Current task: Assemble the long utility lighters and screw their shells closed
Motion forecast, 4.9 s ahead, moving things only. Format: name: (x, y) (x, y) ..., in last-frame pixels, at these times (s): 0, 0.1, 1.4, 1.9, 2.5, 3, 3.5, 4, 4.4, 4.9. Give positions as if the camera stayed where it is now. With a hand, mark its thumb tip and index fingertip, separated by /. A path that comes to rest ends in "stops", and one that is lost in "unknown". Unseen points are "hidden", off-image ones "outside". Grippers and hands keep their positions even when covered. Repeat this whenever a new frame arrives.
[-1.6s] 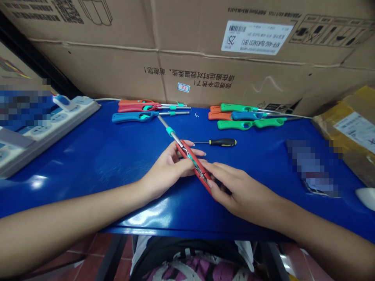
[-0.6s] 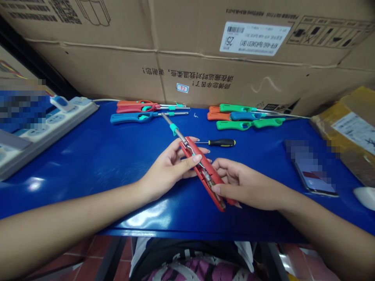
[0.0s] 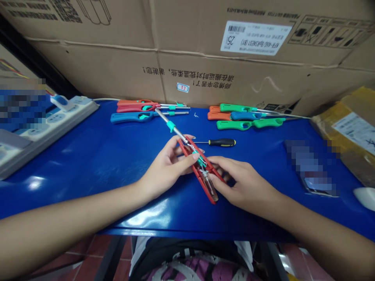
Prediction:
red utility lighter: (195, 160) (196, 161) (152, 134) (149, 120) (150, 121) (147, 123) stops
black and yellow screwdriver: (216, 142) (216, 142) (216, 142) (216, 142) (218, 147) (218, 149) (239, 141) (242, 135) (229, 150) (229, 158)
green utility lighter: (243, 125) (243, 125) (243, 125) (243, 125) (243, 125) (243, 125) (243, 125) (240, 124) (224, 138) (218, 145)
left hand: (201, 154)/(194, 141) (202, 156)/(196, 141) (169, 114)/(167, 113) (166, 129)/(161, 128) (148, 128)/(151, 113) (143, 129)/(140, 125) (139, 128)/(144, 122) (141, 127)/(141, 120) (187, 161)/(187, 138) (197, 154)/(199, 146)
right hand: (210, 177)/(200, 167) (209, 176)/(199, 167) (205, 185)/(196, 158) (213, 169)/(203, 153) (227, 154)/(220, 149) (226, 157)/(222, 153) (239, 147)/(236, 147) (240, 138)/(238, 121) (226, 150)/(220, 137) (230, 173)/(228, 164)

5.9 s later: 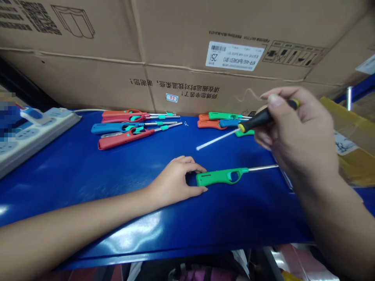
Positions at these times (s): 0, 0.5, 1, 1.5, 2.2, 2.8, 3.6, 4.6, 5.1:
black and yellow screwdriver: (249, 125) (222, 157) (222, 161) (218, 162) (217, 160) (221, 160) (222, 164) (216, 162) (216, 159)
green utility lighter: (230, 176) (223, 177) (224, 178) (221, 176) (226, 175) (218, 176) (217, 177) (217, 177) (219, 174)
left hand: (206, 189)/(208, 174) (207, 191)/(208, 175) (206, 190)/(207, 175) (208, 190)/(208, 175) (207, 189)/(208, 175) (207, 189)/(208, 174) (205, 187)/(210, 176) (203, 182)/(208, 176) (206, 188)/(209, 174)
right hand: (263, 101)/(261, 101) (220, 139)/(228, 147) (219, 142)/(229, 152) (205, 150)/(222, 157) (222, 154)/(213, 143) (213, 155)/(214, 142) (217, 164)/(216, 153) (217, 164)/(213, 132) (218, 158)/(208, 130)

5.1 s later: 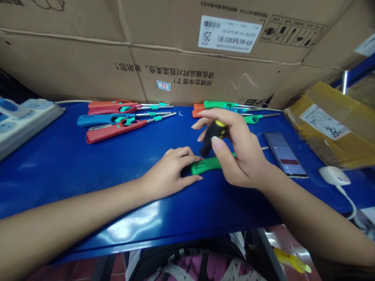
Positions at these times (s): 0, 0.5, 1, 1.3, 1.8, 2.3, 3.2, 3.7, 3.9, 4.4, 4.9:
black and yellow screwdriver: (209, 144) (213, 149) (213, 147) (214, 153) (216, 149) (215, 148) (217, 148) stops
right hand: (212, 144)/(200, 113) (210, 148)/(208, 131) (211, 141)/(210, 133) (213, 144)/(208, 136) (214, 141)/(216, 136) (221, 142)/(212, 137) (224, 143)/(214, 137) (226, 141)/(217, 137) (221, 141)/(220, 137) (225, 143)/(217, 137) (224, 140)/(216, 131)

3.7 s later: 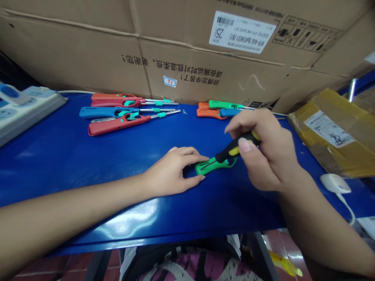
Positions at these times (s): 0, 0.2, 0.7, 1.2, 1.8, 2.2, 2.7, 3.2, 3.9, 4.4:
black and yellow screwdriver: (229, 151) (228, 152) (227, 149) (227, 149) (227, 150) (227, 149) (227, 151) (227, 151) (230, 148) (230, 138)
left hand: (203, 177)/(211, 164) (203, 177)/(211, 163) (204, 177)/(211, 163) (205, 179)/(204, 168) (205, 178)/(202, 169) stops
right hand: (237, 142)/(227, 137) (230, 142)/(229, 138) (235, 144)/(227, 137) (233, 141)/(226, 131) (227, 138)/(228, 132) (230, 140)/(226, 128) (227, 143)/(226, 128) (230, 145)/(226, 130) (233, 143)/(227, 121) (244, 119)/(243, 120)

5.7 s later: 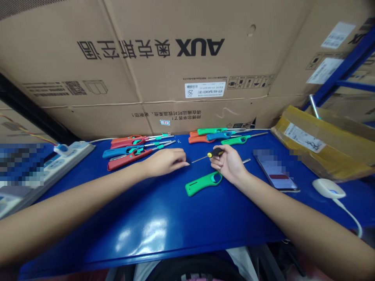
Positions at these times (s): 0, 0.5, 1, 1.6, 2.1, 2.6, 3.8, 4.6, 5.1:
black and yellow screwdriver: (211, 155) (210, 154) (211, 155) (201, 149) (200, 156) (191, 156) stops
green utility lighter: (211, 180) (211, 180) (211, 180) (211, 180) (211, 180) (183, 193) (170, 200) (154, 180) (160, 182)
left hand: (189, 165)/(183, 166) (183, 145)/(180, 145) (176, 144)/(171, 141) (163, 153)/(164, 153) (206, 195)/(207, 178) (178, 199)/(180, 193) (183, 206)/(179, 208) (165, 183)/(160, 186) (172, 184)/(165, 186)
right hand: (217, 147)/(219, 149) (217, 147)/(218, 149) (217, 148)/(219, 149) (213, 145)/(212, 149) (207, 160)/(204, 155) (191, 194)/(197, 191) (185, 207)/(193, 215) (189, 185)/(198, 187) (192, 169)/(203, 183)

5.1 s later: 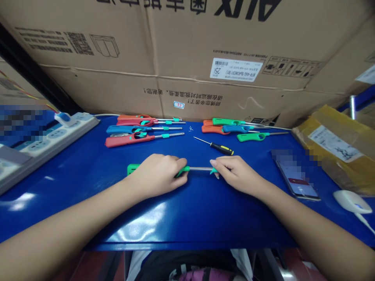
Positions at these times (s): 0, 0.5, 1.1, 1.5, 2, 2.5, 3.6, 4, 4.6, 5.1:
green utility lighter: (173, 169) (187, 178) (204, 165) (202, 158) (206, 168) (206, 174) (199, 170) (202, 172) (200, 173) (201, 175)
left hand: (184, 173)/(177, 174) (198, 190)/(199, 182) (204, 180)/(198, 172) (204, 170)/(204, 170) (213, 188)/(211, 178) (214, 195)/(212, 186) (206, 173)/(201, 169) (205, 175)/(203, 171) (206, 185)/(204, 175) (211, 181)/(204, 175)
right hand: (210, 160)/(219, 177) (217, 150)/(206, 153) (227, 143)/(221, 152) (218, 151)/(214, 151) (209, 167)/(201, 164) (210, 170)/(207, 168) (200, 191)/(200, 169) (204, 190)/(196, 173) (205, 193)/(194, 178) (201, 195)/(197, 186)

